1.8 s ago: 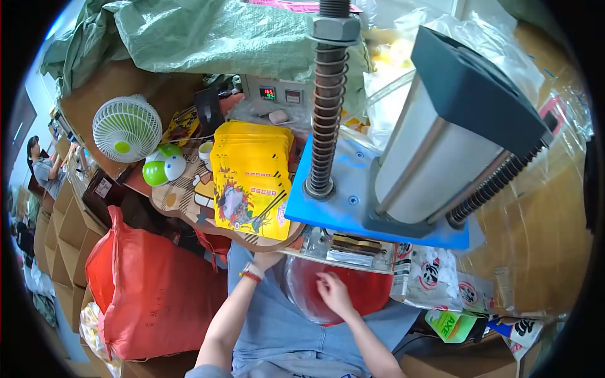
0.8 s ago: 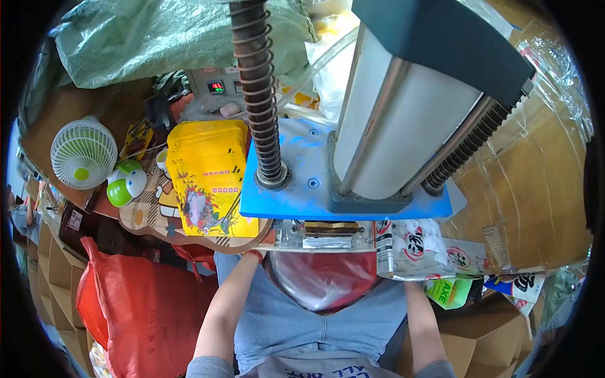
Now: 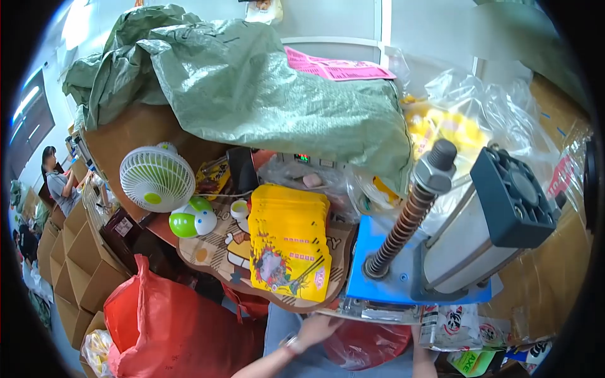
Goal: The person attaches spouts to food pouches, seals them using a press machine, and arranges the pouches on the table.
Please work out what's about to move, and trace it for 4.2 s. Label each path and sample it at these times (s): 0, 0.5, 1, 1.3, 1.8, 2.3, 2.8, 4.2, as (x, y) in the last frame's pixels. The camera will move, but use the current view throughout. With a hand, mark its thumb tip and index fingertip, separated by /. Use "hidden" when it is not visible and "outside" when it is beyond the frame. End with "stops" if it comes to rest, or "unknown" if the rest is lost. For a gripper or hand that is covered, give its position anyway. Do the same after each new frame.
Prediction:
yellow food pouch: hidden hidden hidden hidden (294, 253) (321, 327) (382, 349) hidden
white plastic spout: hidden hidden hidden hidden hidden (450, 339) (398, 337) hidden
left hand: (337, 318)/(335, 312) (249, 198)/(247, 192) (235, 215)/(245, 211) (263, 231)/(249, 216) (319, 301)/(309, 272) (313, 343)/(326, 333) (367, 354)/(367, 348) (374, 352)/(371, 348)
right hand: (415, 320)/(418, 315) (302, 312)/(311, 292) (300, 278)/(314, 255) (299, 284)/(314, 266) (461, 318)/(467, 305) (441, 345)/(452, 335) (399, 355)/(416, 332) (393, 358)/(410, 335)

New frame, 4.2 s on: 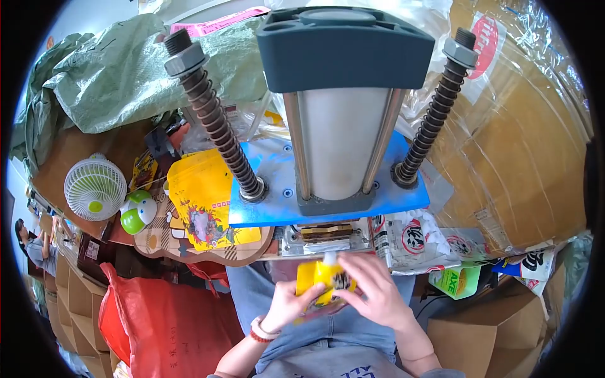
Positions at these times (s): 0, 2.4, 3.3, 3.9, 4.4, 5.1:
yellow food pouch: (321, 286) (321, 265) (321, 265) (321, 265) (321, 265) hidden
yellow food pouch: hidden hidden hidden (256, 244) (277, 283) (327, 269)

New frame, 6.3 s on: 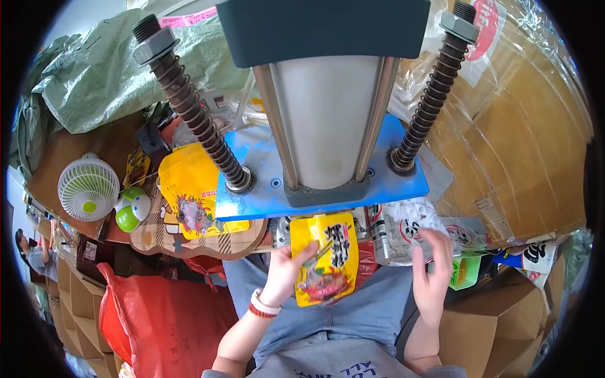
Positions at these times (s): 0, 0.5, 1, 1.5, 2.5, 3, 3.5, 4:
flat wooden stick: hidden hidden hidden hidden (360, 248) (361, 252) (358, 253) (378, 249)
left hand: (314, 248)/(318, 246) (294, 245)/(303, 245) (281, 298)/(289, 300) (288, 302)/(294, 301) (306, 305)/(310, 302) stops
right hand: (409, 251)/(415, 235) (376, 238)/(372, 227) (356, 201)/(358, 198) (357, 214)/(357, 208) (388, 275)/(377, 266) (384, 280)/(367, 270) (387, 284)/(373, 273) (394, 281)/(387, 265)

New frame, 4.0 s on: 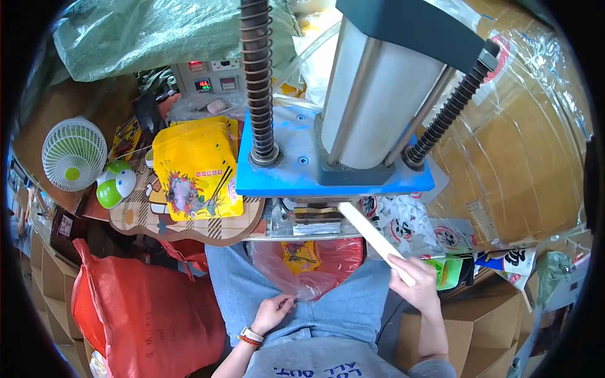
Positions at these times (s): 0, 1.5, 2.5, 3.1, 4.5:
flat wooden stick: (376, 242) (352, 210) (350, 214) (377, 199) hidden
left hand: (292, 300)/(293, 298) (296, 301)/(295, 299) (300, 299)/(299, 296) (300, 300)/(299, 296) (311, 299)/(309, 296)
right hand: (389, 273)/(385, 257) (379, 211)/(373, 211) (385, 229)/(381, 214) (391, 211)/(387, 199) (356, 191)/(358, 186)

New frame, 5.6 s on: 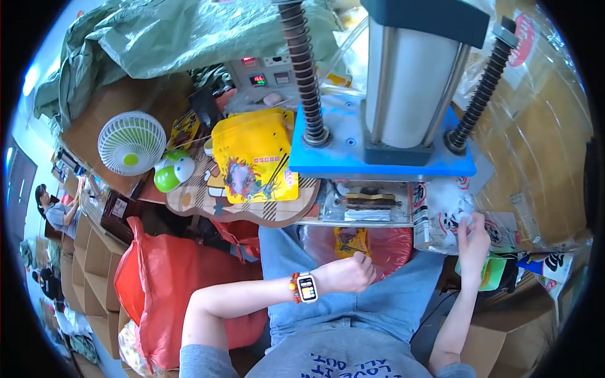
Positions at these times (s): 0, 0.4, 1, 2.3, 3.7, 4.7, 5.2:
yellow food pouch: hidden hidden (283, 221) (377, 227) (377, 227) hidden hidden
yellow food pouch: hidden hidden hidden hidden (330, 223) (391, 197) (391, 197)
white plastic spout: hidden (453, 217) (384, 281) hidden hidden hidden hidden
left hand: (361, 275)/(362, 267) (314, 218)/(302, 194) (287, 243)/(290, 230) (301, 185)/(298, 182) (305, 256)/(314, 245) (318, 215)/(298, 188) (310, 260)/(324, 246)
right hand: (461, 222)/(467, 217) (456, 225)/(462, 214) (374, 295)/(384, 277) (445, 217)/(450, 202) (385, 268)/(400, 258) (435, 252)/(439, 240) (373, 272)/(365, 252)

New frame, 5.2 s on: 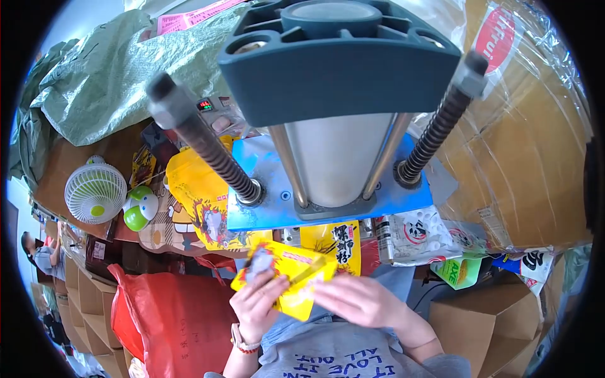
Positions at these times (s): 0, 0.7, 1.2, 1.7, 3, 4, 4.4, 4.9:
yellow food pouch: (285, 275) (332, 262) (332, 255) hidden hidden hidden hidden hidden
yellow food pouch: hidden hidden (254, 259) (326, 275) hidden hidden hidden hidden
yellow food pouch: hidden hidden hidden hidden (324, 275) (335, 259) (335, 259) hidden
yellow food pouch: hidden hidden hidden hidden hidden (263, 263) (320, 287) (331, 261)
white plastic spout: hidden hidden (386, 272) (336, 247) hidden hidden hidden hidden
white plastic spout: hidden hidden hidden hidden hidden (365, 283) (341, 287) hidden
left hand: (274, 295)/(283, 283) (321, 250)/(322, 244) (256, 271)/(257, 263) (323, 278)/(324, 271) (321, 288)/(322, 280) (261, 280)/(267, 268) (315, 296)/(317, 287) (314, 239)/(318, 237)
right hand: (331, 307)/(318, 294) (402, 231)/(403, 214) (372, 278)/(382, 263) (347, 284)/(357, 252) (342, 293)/(347, 262) (358, 292)/(368, 274) (340, 309)/(339, 283) (405, 237)/(410, 225)

